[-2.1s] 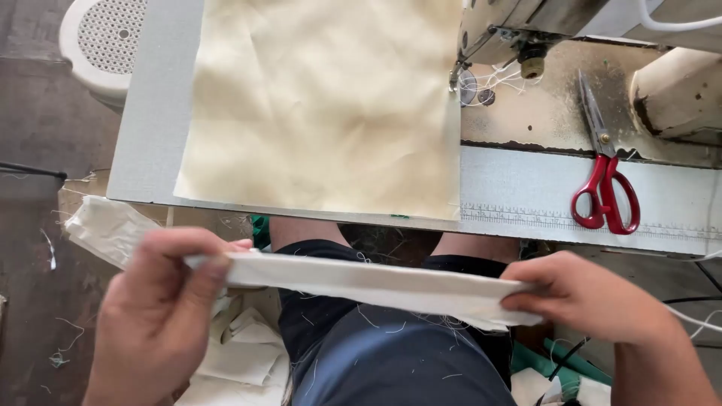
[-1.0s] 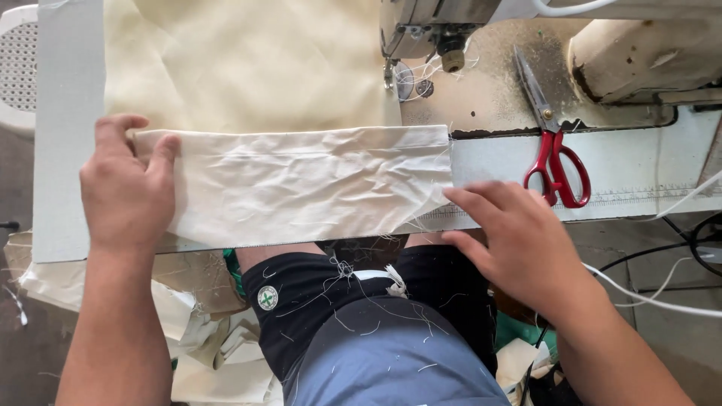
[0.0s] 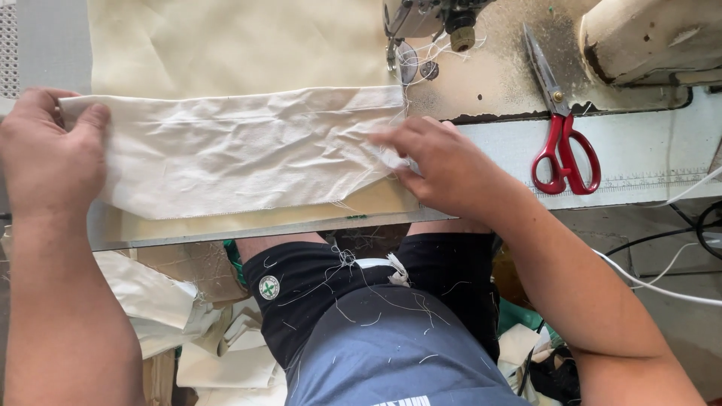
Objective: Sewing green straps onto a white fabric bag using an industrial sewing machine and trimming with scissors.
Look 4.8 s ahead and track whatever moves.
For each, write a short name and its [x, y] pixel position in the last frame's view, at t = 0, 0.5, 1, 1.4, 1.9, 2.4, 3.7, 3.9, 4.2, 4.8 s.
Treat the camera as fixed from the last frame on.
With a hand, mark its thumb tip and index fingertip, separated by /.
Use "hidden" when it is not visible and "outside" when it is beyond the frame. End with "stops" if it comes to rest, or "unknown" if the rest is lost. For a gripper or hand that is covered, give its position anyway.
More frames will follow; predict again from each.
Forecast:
white fabric strip: [248, 152] [248, 164] [246, 156] [246, 157] [232, 159] [232, 163] [249, 165] [247, 159] [246, 156] [234, 140]
cream fabric bag with green straps: [243, 54] [243, 54] [243, 54] [243, 54] [243, 54] [243, 54] [243, 54] [243, 54] [258, 40] [241, 10]
left hand: [99, 108]/[84, 105] [101, 121]/[90, 121] [395, 203]/[387, 188] [377, 184]/[375, 172] [337, 106]/[327, 79] [329, 116]/[321, 119] [383, 142]/[390, 123] [392, 166]/[393, 119] [394, 174]/[392, 115] [395, 165]/[388, 97]
right hand: [397, 175]/[368, 140] [399, 187]/[402, 184] [424, 196]/[421, 191] [413, 190]/[414, 190] [411, 193]/[407, 182] [414, 191]/[408, 191] [425, 183]/[406, 190] [427, 182]/[407, 193] [425, 156]/[403, 135] [397, 136]/[390, 99]

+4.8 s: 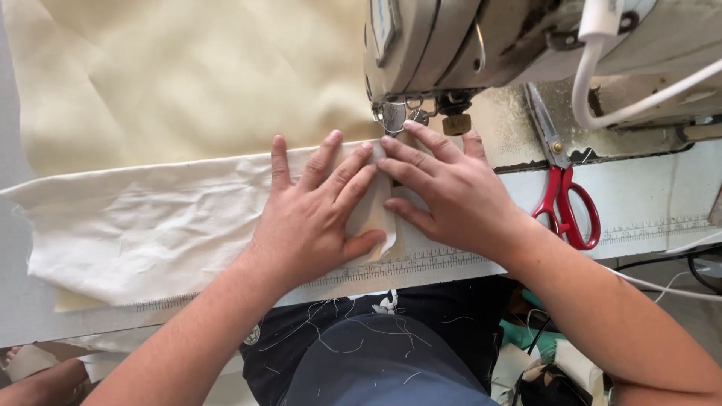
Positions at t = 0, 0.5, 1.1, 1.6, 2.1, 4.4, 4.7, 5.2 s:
white fabric strip: [203, 223] [204, 191] [204, 182] [207, 184] [205, 183] [24, 124] [115, 302] [240, 293]
cream fabric bag with green straps: [197, 96] [195, 69] [202, 69] [201, 87] [198, 80] outside [38, 188] [72, 234]
red-handled scissors: [558, 167] [558, 167] [558, 167] [558, 167] [558, 167] [558, 167] [565, 175] [475, 333]
left hand: [386, 236]/[376, 160] [384, 212]/[373, 137] [382, 210]/[375, 132] [385, 210]/[375, 129] [380, 221]/[369, 133] outside [265, 153]/[190, 103] [290, 233]/[239, 172]
right hand: [387, 202]/[379, 162] [385, 178]/[385, 129] [408, 149]/[391, 117] [390, 220]/[394, 221] [409, 234]/[384, 224] [649, 189]/[656, 185] [556, 227]/[577, 199] [484, 364]/[506, 372]

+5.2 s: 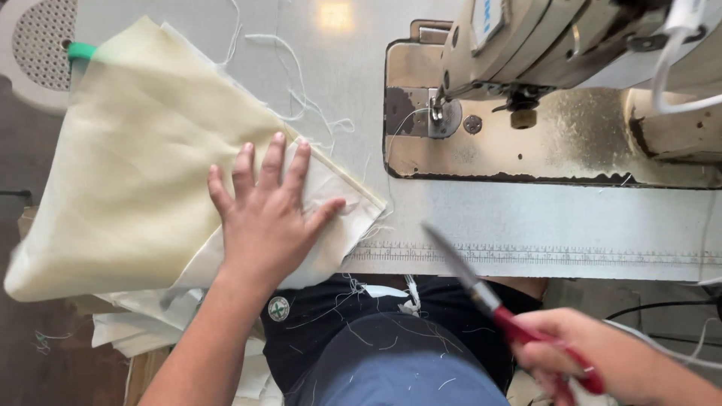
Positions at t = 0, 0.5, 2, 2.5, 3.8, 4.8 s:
white fabric strip: [288, 248] [291, 247] [375, 381] [306, 212] [342, 228] [347, 222]
cream fabric bag with green straps: [158, 169] [141, 177] [411, 372] [235, 261] [324, 298] [329, 295]
red-handled scissors: [502, 316] [394, 263] [626, 150] stops
loose white thread scraps: [299, 96] [299, 96] [519, 108] [554, 109] [562, 102] [562, 102]
left hand: [342, 200]/[303, 141] [332, 243]/[286, 186] [111, 357]/[100, 344] [208, 118]/[191, 111] [216, 178]/[201, 184] [211, 176]/[196, 191]
right hand: [505, 350]/[525, 363] [414, 301]/[440, 308] [490, 123]/[509, 98] [560, 90]/[575, 132] [449, 296]/[445, 275] [488, 261]/[488, 257]

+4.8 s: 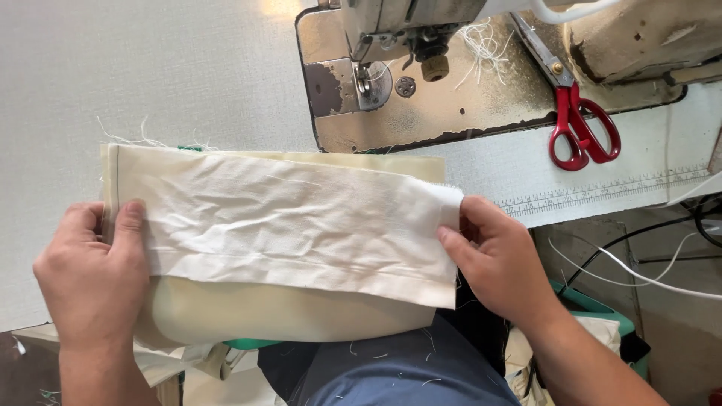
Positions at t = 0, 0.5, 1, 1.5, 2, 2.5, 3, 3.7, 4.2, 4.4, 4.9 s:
white fabric strip: [288, 223] [286, 223] [273, 220] [283, 221] [279, 219] [281, 214] [280, 212] [284, 211] [250, 212] [242, 212] [236, 214]
cream fabric bag with green straps: [282, 304] [281, 305] [290, 302] [308, 305] [304, 303] [314, 297] [265, 292] [282, 294] [255, 293] [212, 295] [201, 299]
left hand: [131, 205]/[120, 224] [127, 208]/[115, 222] [381, 193]/[379, 174] [389, 183]/[381, 180] [391, 178]/[377, 180] [375, 163]/[381, 174] [404, 218]/[395, 177] [227, 181]/[179, 143] [217, 191]/[147, 129] [365, 210]/[389, 160] [342, 209]/[317, 147]
right hand: [442, 233]/[442, 230] [490, 237]/[470, 231] [402, 302]/[396, 283] [395, 298]/[392, 274] [395, 298]/[389, 273] [393, 297]/[387, 271] [397, 298]/[388, 272] [410, 226]/[410, 196] [379, 215]/[374, 181] [380, 211]/[378, 186] [379, 214]/[374, 180]

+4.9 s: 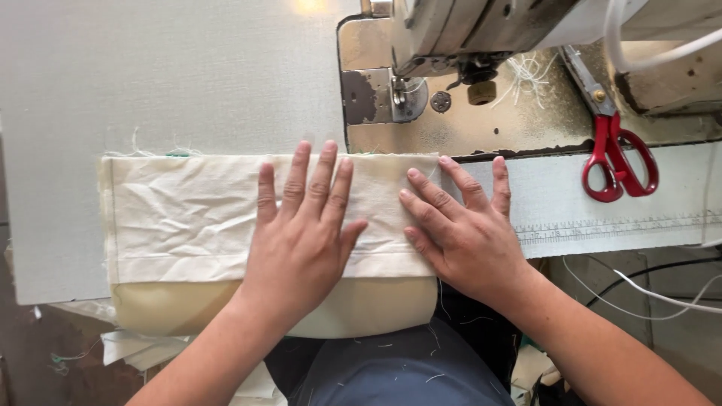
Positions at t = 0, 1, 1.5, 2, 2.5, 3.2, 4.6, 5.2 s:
white fabric strip: [265, 218] [274, 220] [262, 214] [248, 168] [247, 168] [243, 157] [256, 160] [250, 158]
cream fabric bag with green straps: [226, 299] [275, 302] [238, 291] [224, 251] [281, 267] [281, 262] [294, 278] [289, 265]
left hand: [370, 222]/[351, 159] [271, 188]/[189, 115] [407, 236]/[402, 177] [390, 186]/[384, 121] [389, 183]/[384, 117] [393, 182]/[388, 110] [402, 184]/[383, 176] [399, 194]/[395, 112]
right hand: [405, 230]/[403, 195] [404, 230]/[409, 190] [406, 226]/[408, 178] [396, 173]/[400, 133] [397, 170]/[400, 128] [422, 200]/[416, 189] [403, 297]/[399, 299] [419, 305]/[417, 299]

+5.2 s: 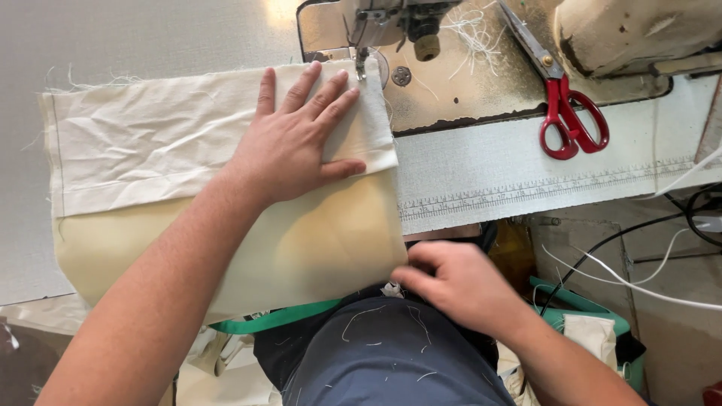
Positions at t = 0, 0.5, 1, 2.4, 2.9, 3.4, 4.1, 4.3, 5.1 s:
white fabric strip: [217, 138] [212, 136] [205, 87] [179, 11] [189, 7] outside [72, 114] [82, 120] [99, 131]
cream fabric bag with green straps: [265, 242] [257, 238] [256, 202] [211, 119] [209, 111] [99, 92] [134, 199] [143, 194] [145, 208]
red-handled scissors: [555, 79] [555, 79] [555, 79] [555, 79] [555, 79] [555, 79] [552, 100] [535, 189] [407, 282]
left hand: [367, 164]/[356, 87] [364, 168]/[354, 86] [357, 118]/[343, 43] [371, 87]/[343, 21] [372, 87]/[342, 25] [249, 26]/outside [319, 189]/[261, 113] [320, 179]/[260, 105] [338, 222]/[269, 135]
right hand: [396, 270]/[395, 267] [372, 201]/[367, 167] [364, 155]/[361, 117] unknown

